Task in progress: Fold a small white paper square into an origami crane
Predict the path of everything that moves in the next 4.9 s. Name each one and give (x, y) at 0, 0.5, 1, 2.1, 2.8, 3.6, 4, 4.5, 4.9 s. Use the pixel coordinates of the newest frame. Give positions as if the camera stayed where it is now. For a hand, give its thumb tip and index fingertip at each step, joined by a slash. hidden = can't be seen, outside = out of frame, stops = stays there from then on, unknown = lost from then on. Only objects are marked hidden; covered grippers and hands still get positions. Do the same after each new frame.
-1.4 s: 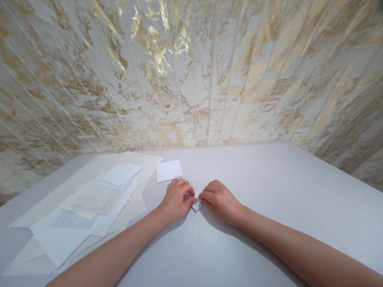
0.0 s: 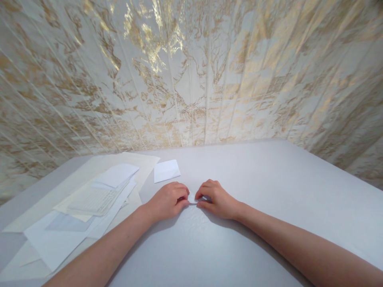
left hand: (188, 201)/(187, 206) (189, 211)/(188, 203) (184, 198)/(184, 203) (187, 198)/(185, 202) (186, 199)/(184, 200) (183, 200)/(182, 199) (188, 194)/(183, 194) (185, 195)/(182, 186) (184, 196)/(182, 188)

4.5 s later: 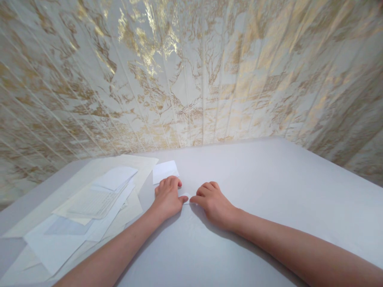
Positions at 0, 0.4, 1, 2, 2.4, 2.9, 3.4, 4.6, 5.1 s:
small white folded origami paper: (187, 199) (188, 199) (194, 200) (190, 200) (194, 191) (200, 183) (203, 191) (197, 179) (196, 180)
left hand: (184, 196)/(181, 187) (183, 197)/(181, 188) (201, 242)/(196, 196) (185, 205)/(187, 198) (193, 197)/(192, 192) (203, 182)/(202, 189) (205, 185)/(203, 196) (196, 180)/(196, 178) (194, 177)/(193, 179)
right hand: (197, 203)/(191, 204) (200, 205)/(196, 206) (200, 209)/(198, 205) (201, 203)/(198, 200) (197, 195)/(196, 195) (202, 180)/(202, 181) (204, 179)/(204, 182) (201, 178)/(195, 180) (201, 180)/(194, 181)

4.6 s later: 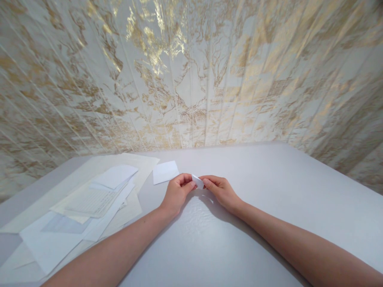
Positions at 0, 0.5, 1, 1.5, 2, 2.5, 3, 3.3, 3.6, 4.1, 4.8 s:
left hand: (198, 182)/(197, 181) (195, 180)/(195, 181) (196, 189)/(197, 183) (193, 182)/(191, 179) (192, 183)/(191, 178) (196, 185)/(193, 182) (199, 187)/(200, 181) (201, 187)/(199, 187) (196, 183)/(199, 188) (195, 182)/(197, 187) (196, 186)/(194, 190)
right hand: (203, 180)/(196, 182) (203, 183)/(196, 183) (202, 187)/(196, 188) (206, 183)/(201, 185) (206, 183)/(201, 185) (206, 183)/(201, 184) (204, 183)/(201, 182) (205, 186)/(199, 187) (201, 187)/(198, 187) (200, 186)/(201, 186) (203, 187)/(202, 188)

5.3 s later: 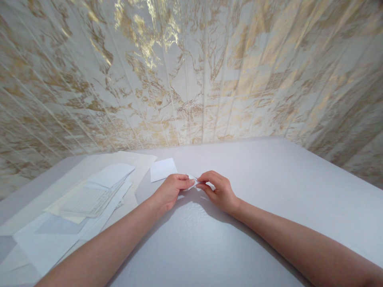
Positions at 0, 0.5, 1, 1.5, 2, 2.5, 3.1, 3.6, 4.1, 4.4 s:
left hand: (197, 183)/(190, 188) (196, 181)/(188, 187) (191, 178)/(187, 174) (190, 179)/(196, 174) (193, 180)/(197, 174) (193, 183)/(198, 179) (192, 183)/(193, 175) (192, 188)/(195, 177) (191, 187)/(196, 184) (190, 182)/(194, 181)
right hand: (199, 184)/(199, 185) (200, 184)/(198, 184) (201, 180)/(200, 181) (201, 178)/(201, 177) (201, 178)/(202, 177) (201, 180)/(199, 179) (200, 183)/(196, 178) (198, 190)/(196, 183) (198, 190)/(198, 177) (200, 186)/(200, 181)

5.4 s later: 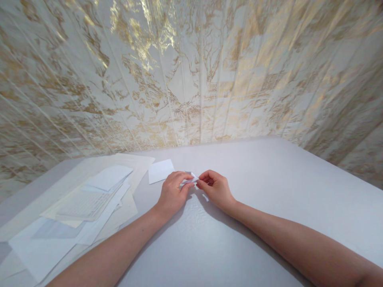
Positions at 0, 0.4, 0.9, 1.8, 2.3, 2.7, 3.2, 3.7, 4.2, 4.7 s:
left hand: (191, 182)/(194, 181) (190, 185)/(194, 183) (190, 185)/(194, 181) (192, 181)/(192, 180) (191, 182)/(192, 184) (190, 181)/(189, 182) (192, 185)/(189, 176) (192, 183)/(192, 178) (189, 182)/(189, 184) (195, 183)/(188, 174)

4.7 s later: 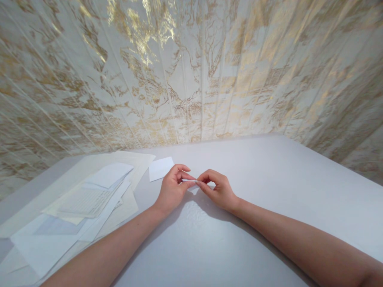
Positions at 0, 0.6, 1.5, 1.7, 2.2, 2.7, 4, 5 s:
left hand: (196, 181)/(188, 171) (195, 181)/(195, 175) (196, 183)/(196, 177) (195, 183)/(194, 179) (194, 184)/(194, 183) (190, 184)/(196, 179) (192, 181)/(195, 176) (193, 180)/(195, 180)
right hand: (198, 181)/(199, 186) (205, 181)/(201, 183) (198, 185)/(198, 180) (196, 186)/(197, 179) (196, 185)/(197, 177) (197, 184)/(198, 178) (202, 179)/(193, 178) (206, 176)/(198, 178)

